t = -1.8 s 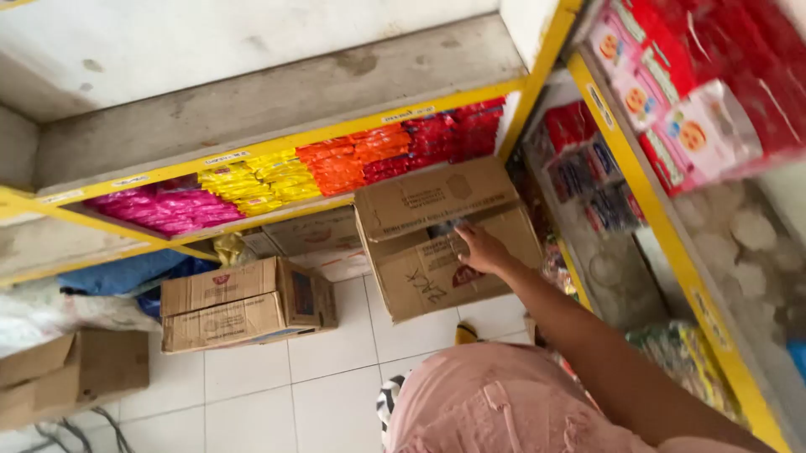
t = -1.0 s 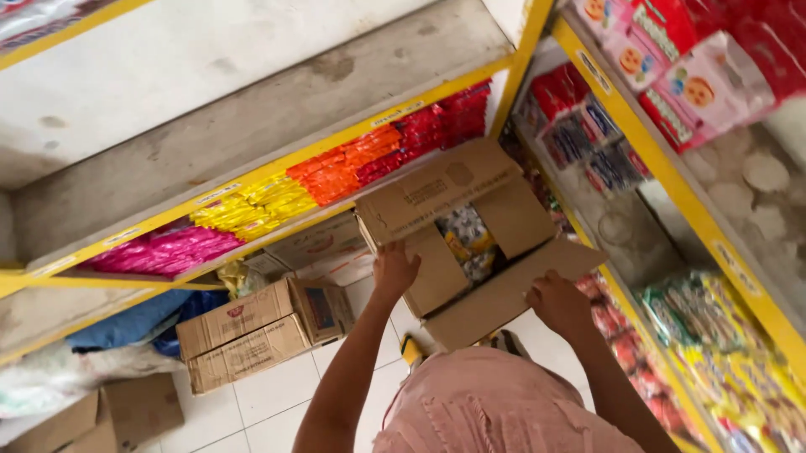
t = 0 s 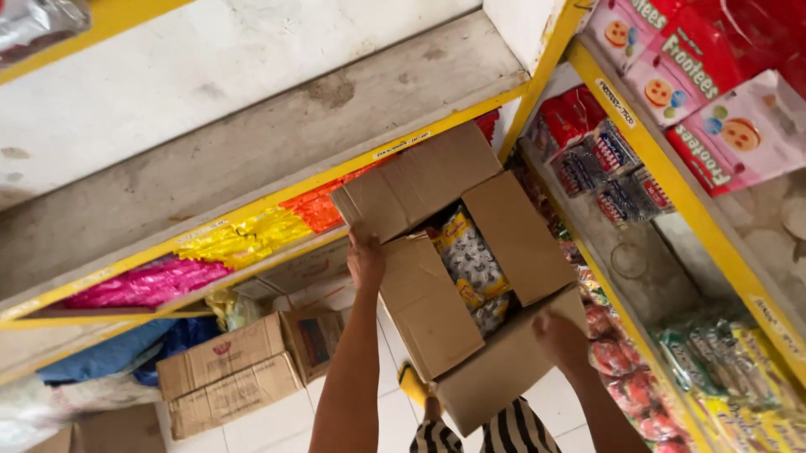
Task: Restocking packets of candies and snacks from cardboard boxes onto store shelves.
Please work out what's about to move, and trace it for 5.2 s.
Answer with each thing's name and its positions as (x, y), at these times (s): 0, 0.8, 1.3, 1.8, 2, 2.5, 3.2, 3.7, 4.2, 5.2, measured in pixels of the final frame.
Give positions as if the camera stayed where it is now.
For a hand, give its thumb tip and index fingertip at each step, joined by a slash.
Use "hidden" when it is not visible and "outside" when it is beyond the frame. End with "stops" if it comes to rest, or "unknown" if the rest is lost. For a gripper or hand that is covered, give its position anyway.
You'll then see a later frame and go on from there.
cardboard box of candy bags: (469, 267) (474, 264) (477, 268) (468, 264) (466, 265) (455, 282) (457, 274) stops
yellow-edged silver candy bag: hidden (467, 308) (467, 308) (467, 308) (467, 308) (467, 308) (467, 308) (467, 308) (473, 298) (492, 311)
left hand: (374, 234)/(358, 223) (460, 273)/(443, 253) (475, 325)/(470, 319) (440, 352)/(399, 350) (437, 359)/(403, 349) (421, 367)/(396, 349) (394, 433)/(385, 430) (397, 448)/(400, 450) (465, 323)/(440, 297) (453, 344)/(453, 335)
right hand: (527, 323)/(537, 315) (610, 262)/(603, 233) (573, 279)/(565, 251) (575, 308)/(573, 276) (558, 343)/(552, 314) (555, 420)/(556, 407) (513, 410)/(513, 406) (481, 384)/(489, 390) (500, 376)/(497, 377) (519, 315)/(503, 303)

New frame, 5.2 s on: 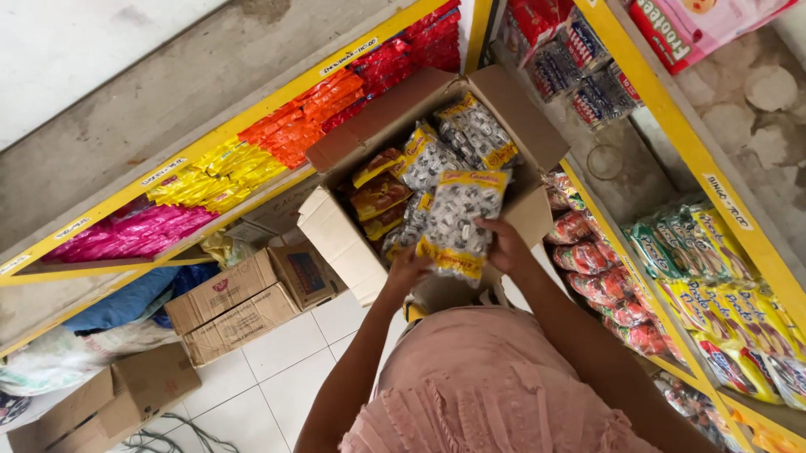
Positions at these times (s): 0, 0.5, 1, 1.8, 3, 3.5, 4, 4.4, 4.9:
yellow-edged silver candy bag: (461, 223) (488, 251) (489, 253) (431, 241) (443, 188) outside outside outside outside
yellow-edged silver candy bag: (408, 229) (430, 221) (443, 239) (330, 282) (317, 241) (295, 31) outside outside outside
left hand: (424, 257)/(424, 249) (437, 232)/(404, 211) (436, 242)/(430, 227) (296, 294)/(324, 251) (304, 235)/(304, 221) (242, 4)/outside outside outside outside
right hand: (482, 219)/(468, 210) (504, 254)/(504, 232) (495, 256)/(495, 242) (472, 240)/(451, 215) (456, 178)/(461, 142) outside outside outside outside

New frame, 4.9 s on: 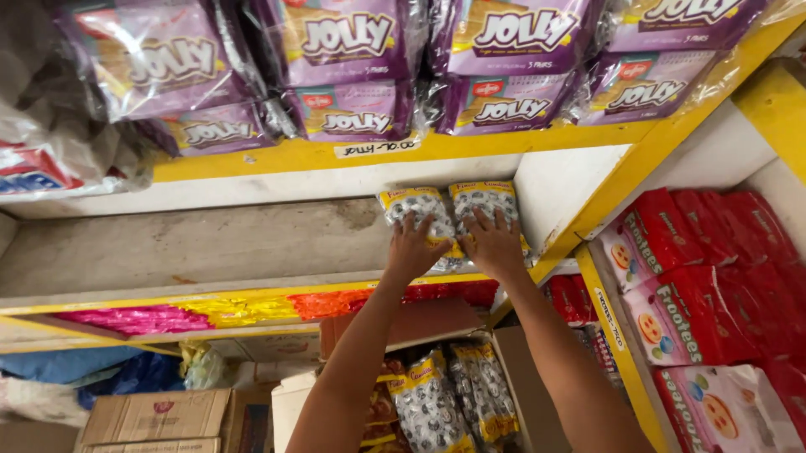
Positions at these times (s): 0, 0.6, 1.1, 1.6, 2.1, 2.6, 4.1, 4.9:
yellow-edged silver candy bag: (487, 220) (486, 212) (482, 214) (513, 244) stops
yellow-edged silver candy bag: (421, 225) (419, 217) (417, 219) (420, 223) (449, 243) stops
yellow-edged silver candy bag: (428, 403) (428, 403) (428, 403) (428, 403) (428, 403) (428, 403) (451, 409) outside
left hand: (449, 247)/(432, 215) (436, 252)/(406, 231) (437, 251)/(400, 232) (446, 234)/(409, 202) (440, 278)/(429, 252) (373, 452)/(371, 432) outside outside
right hand: (459, 241)/(466, 219) (465, 272)/(482, 242) (461, 278)/(476, 244) (460, 285)/(463, 251) (459, 298)/(473, 259) (435, 442)/(442, 409) (451, 445)/(460, 435) (483, 436)/(478, 435)

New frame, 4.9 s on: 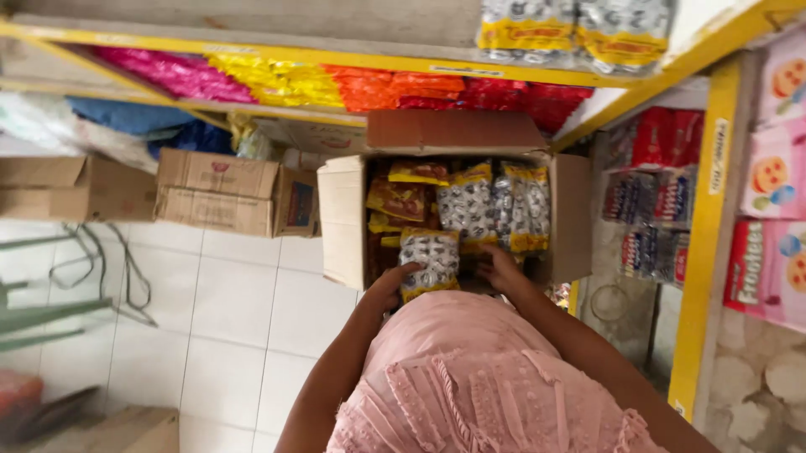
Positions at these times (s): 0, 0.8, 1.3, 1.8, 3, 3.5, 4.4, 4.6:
yellow-edged silver candy bag: (429, 263) (406, 269) (386, 291) (385, 288) (378, 209) (527, 8) outside outside
yellow-edged silver candy bag: (469, 204) (458, 209) (447, 214) (454, 230) (446, 221) outside outside outside
left hand: (421, 266)/(423, 263) (406, 275)/(412, 273) (398, 287)/(404, 283) (401, 284)/(404, 283) (399, 216)/(408, 194) (514, 33)/(522, 4) outside (576, 34)/outside
right hand: (483, 246)/(479, 246) (472, 230)/(472, 239) (448, 227)/(449, 225) (475, 231)/(474, 229) (471, 241)/(470, 217) (662, 26)/outside (608, 55)/(645, 8) (619, 61)/(641, 12)

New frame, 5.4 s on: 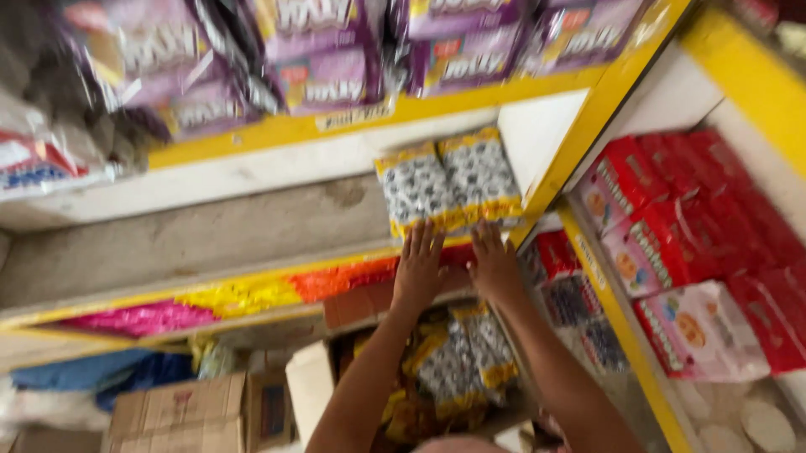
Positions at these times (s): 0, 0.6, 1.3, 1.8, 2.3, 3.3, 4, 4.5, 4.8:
yellow-edged silver candy bag: (489, 345) (489, 345) (489, 345) (499, 325) (472, 348) (455, 382) (389, 420) (368, 432) (376, 430)
yellow-edged silver candy bag: (443, 365) (443, 365) (443, 365) (443, 365) (439, 377) (420, 394) (426, 384) (432, 375) (432, 375)
left hand: (448, 269)/(439, 229) (409, 408)/(407, 405) outside (395, 432)/(399, 428) (405, 438)/(410, 434) (399, 428)/(402, 425) (395, 436)/(396, 408) (369, 443)/(365, 441) (377, 441)/(366, 440)
right hand: (470, 264)/(475, 229) (471, 391)/(471, 385) (498, 394)/(521, 375) (497, 369)/(510, 344) (457, 379)/(462, 364) (463, 390)/(465, 381) (403, 418)/(394, 400) (442, 404)/(450, 391) (433, 401)/(452, 386)

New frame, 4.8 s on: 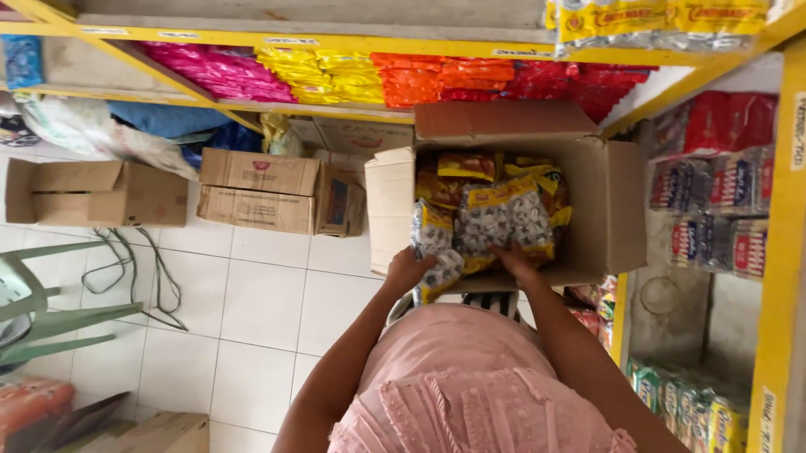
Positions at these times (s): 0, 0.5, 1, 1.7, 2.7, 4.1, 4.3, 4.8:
yellow-edged silver candy bag: (436, 249) (439, 246) (434, 240) (411, 223) (474, 209) outside outside outside
yellow-edged silver candy bag: (499, 223) (489, 225) (505, 218) (483, 212) (565, 192) outside outside outside
left hand: (434, 258)/(422, 254) (434, 259)/(431, 255) (415, 252)/(432, 240) (401, 249)/(418, 221) (467, 227)/(473, 205) (623, 17)/outside (620, 22)/outside (612, 31)/outside
right hand: (488, 243)/(508, 236) (484, 242)/(482, 238) (510, 225)/(504, 225) (504, 242)/(499, 217) (583, 220)/(575, 196) (672, 19)/outside (663, 18)/outside (654, 32)/outside

